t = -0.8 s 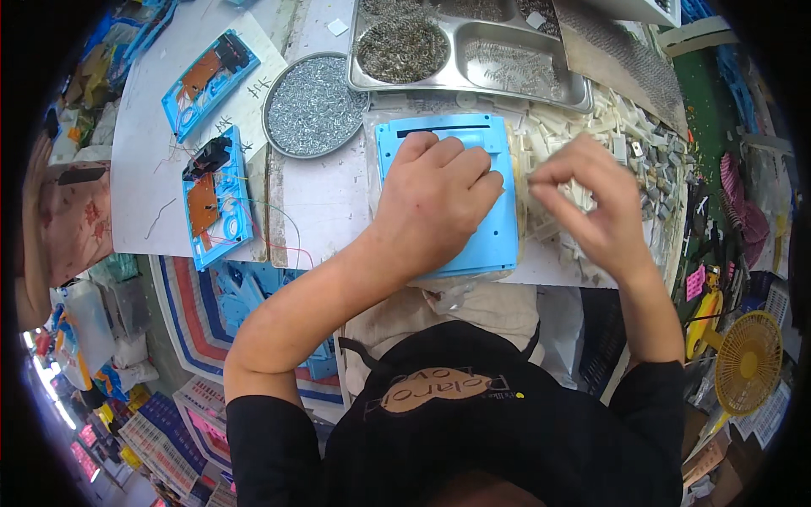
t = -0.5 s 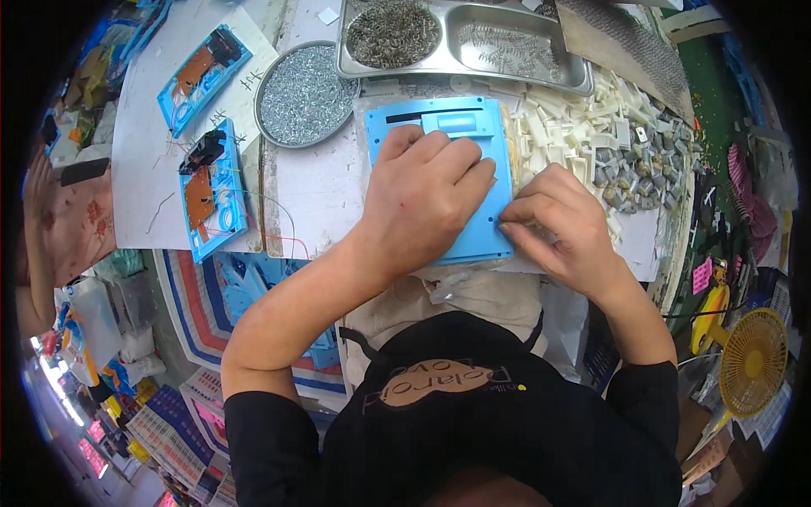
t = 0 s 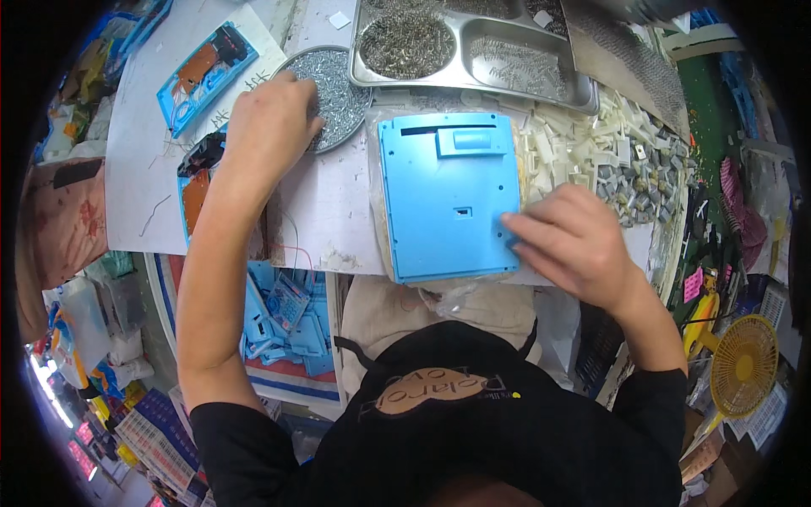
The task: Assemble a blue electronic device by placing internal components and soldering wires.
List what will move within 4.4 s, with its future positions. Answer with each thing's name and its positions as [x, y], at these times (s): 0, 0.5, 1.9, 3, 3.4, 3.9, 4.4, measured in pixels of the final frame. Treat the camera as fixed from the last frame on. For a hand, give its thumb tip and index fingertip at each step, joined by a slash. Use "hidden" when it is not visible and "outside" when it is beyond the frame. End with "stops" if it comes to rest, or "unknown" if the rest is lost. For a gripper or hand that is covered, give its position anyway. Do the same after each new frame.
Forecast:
grey electric screwdriver: hidden [664, 16] [691, 375] [621, 356] [663, 255] [628, 58] [667, 200]
left hand: [313, 108]/[305, 98] [312, 94]/[299, 95] [499, 295]/[502, 288] [462, 241]/[459, 235] [462, 244]/[459, 236] [461, 249]/[462, 240] [443, 220]/[443, 204]

